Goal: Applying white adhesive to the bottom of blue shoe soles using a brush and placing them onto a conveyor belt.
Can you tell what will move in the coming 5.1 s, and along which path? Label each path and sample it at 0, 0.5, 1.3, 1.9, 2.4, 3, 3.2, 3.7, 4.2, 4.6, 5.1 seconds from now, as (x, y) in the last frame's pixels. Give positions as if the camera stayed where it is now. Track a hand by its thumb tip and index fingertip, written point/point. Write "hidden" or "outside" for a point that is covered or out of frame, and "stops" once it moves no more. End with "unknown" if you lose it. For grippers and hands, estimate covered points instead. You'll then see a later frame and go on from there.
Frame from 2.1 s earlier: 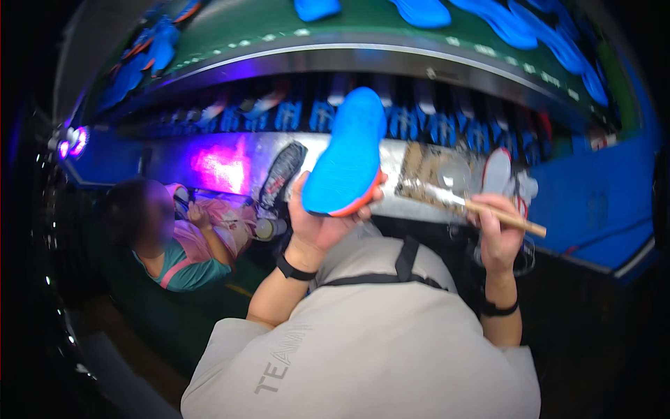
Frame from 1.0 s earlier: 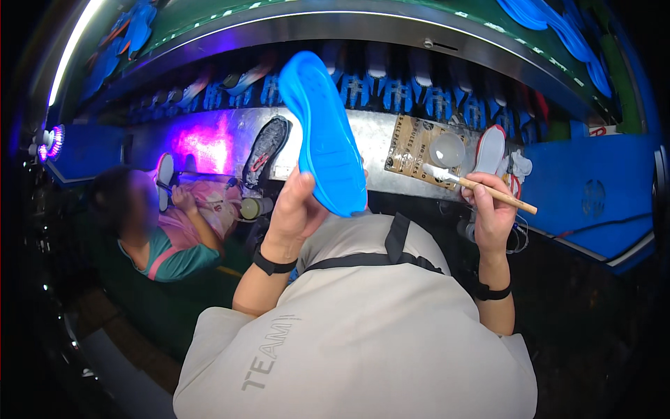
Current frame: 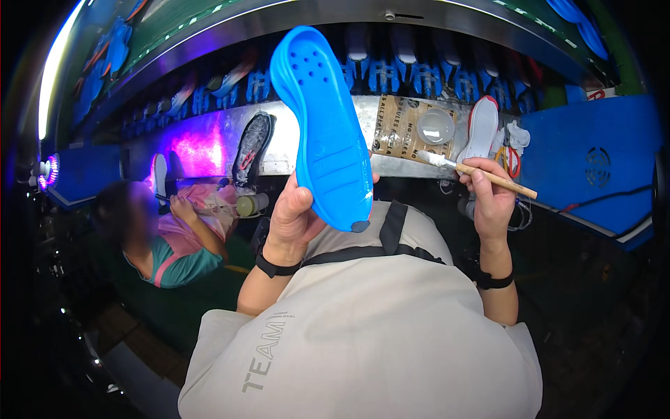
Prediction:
wooden-handled glue brush: (478, 174) (476, 166) (483, 157) (464, 133) (469, 133) (472, 140) (463, 136) (458, 158) (441, 184) (459, 190) (474, 144)
blue shoe sole: (326, 131) (313, 122) (290, 20) outside stops
blue shoe sole: hidden hidden hidden (124, 57) (300, 185) (344, 166) (352, 172) (344, 172) (324, 161) (286, 134) hidden
left hand: (303, 190)/(349, 139) (308, 203)/(341, 135) (151, 8)/(153, 7) (108, 92)/(104, 107) (257, 144)/(277, 126) (323, 191)/(346, 146) (330, 199)/(355, 150) (326, 203)/(348, 147) (312, 190)/(331, 132) (283, 154)/(298, 109) (183, 16)/(175, 13)
right hand: (474, 172)/(467, 162) (469, 166)/(463, 155) (477, 152)/(471, 147) (456, 131)/(456, 130) (457, 131)/(455, 128) (463, 140)/(454, 124) (449, 137)/(442, 121) (437, 161)/(429, 151) (425, 184)/(414, 175) (434, 190)/(424, 179) (468, 141)/(461, 129)

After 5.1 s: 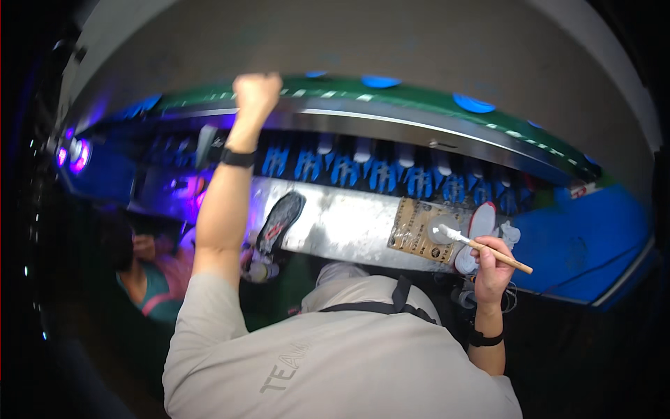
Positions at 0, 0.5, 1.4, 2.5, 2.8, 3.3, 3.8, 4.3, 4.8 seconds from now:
wooden-handled glue brush: (487, 250) (505, 261) (458, 226) (482, 233) (475, 219) (469, 221) (458, 263) (453, 280) (446, 280)
blue shoe sole: hidden hidden (256, 105) (382, 197) (400, 218) (398, 222) (381, 218) (359, 216) (345, 214)
left hand: (273, 73)/(265, 65) (357, 6)/outside (250, 88)/(236, 85) (394, 258)/(373, 186) (410, 281)/(393, 209) (404, 284)/(389, 212) (381, 283)/(379, 212) (367, 296)/(361, 214) (345, 285)/(352, 210)
right hand: (483, 249)/(479, 240) (481, 244)/(478, 239) (456, 230)/(454, 232) (477, 232)/(472, 223) (467, 218)/(461, 207) (458, 221)/(453, 211) (444, 263)/(439, 257) (440, 282)/(433, 275) (434, 280)/(428, 273)

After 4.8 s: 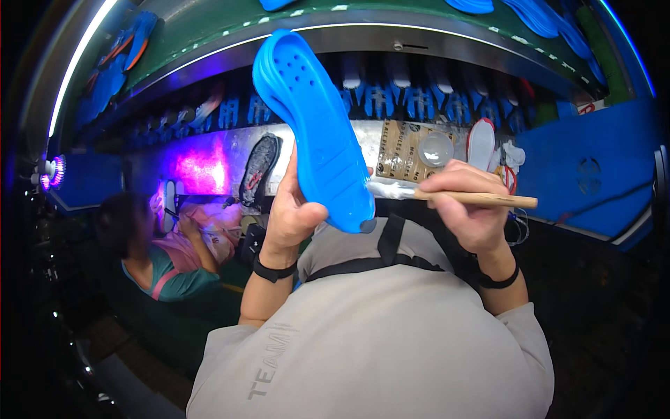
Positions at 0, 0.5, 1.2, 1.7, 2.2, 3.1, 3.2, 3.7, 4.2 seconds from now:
wooden-handled glue brush: (452, 196) (471, 175) (474, 171) (466, 169) (460, 171) (460, 175) (459, 173) (444, 151) (448, 150)
blue shoe sole: (318, 132) (278, 136) hidden hidden hidden hidden hidden hidden hidden
blue shoe sole: hidden hidden hidden hidden (154, 43) (182, 72) (185, 71) (258, 108) (305, 132)
left hand: (328, 214)/(329, 130) (228, 172)/(298, 139) (142, 15)/outside (143, 41)/(155, 39) (148, 61)/(150, 67) (153, 108)/(191, 83) (159, 103)/(196, 76) (265, 158)/(279, 109) (309, 188)/(321, 136)
right hand: (438, 197)/(428, 189) (470, 176)/(458, 166) (471, 167)/(464, 164) (458, 165)/(453, 163) (452, 168)/(446, 165) (451, 173)/(445, 170) (452, 172)/(446, 169) (439, 151)/(440, 149) (445, 151)/(445, 148)

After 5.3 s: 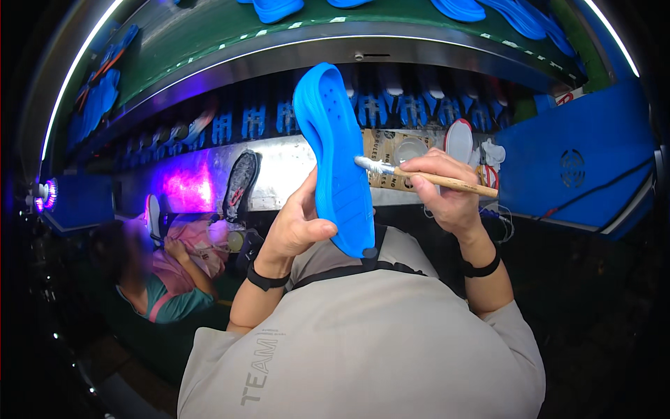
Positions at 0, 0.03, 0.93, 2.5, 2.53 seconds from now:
wooden-handled glue brush: (427, 177) (427, 179) (447, 183) (430, 156) (430, 157)
blue shoe sole: (337, 160) (335, 159) (309, 138) hidden hidden
left hand: (337, 227)/(351, 164) (335, 226)/(351, 165) (324, 221)/(322, 143) (104, 130)/(101, 142) (102, 134)/(99, 148)
right hand: (414, 178)/(407, 168) (413, 180)/(406, 171) (439, 186)/(429, 177) (420, 153)/(419, 153) (419, 153)/(419, 153)

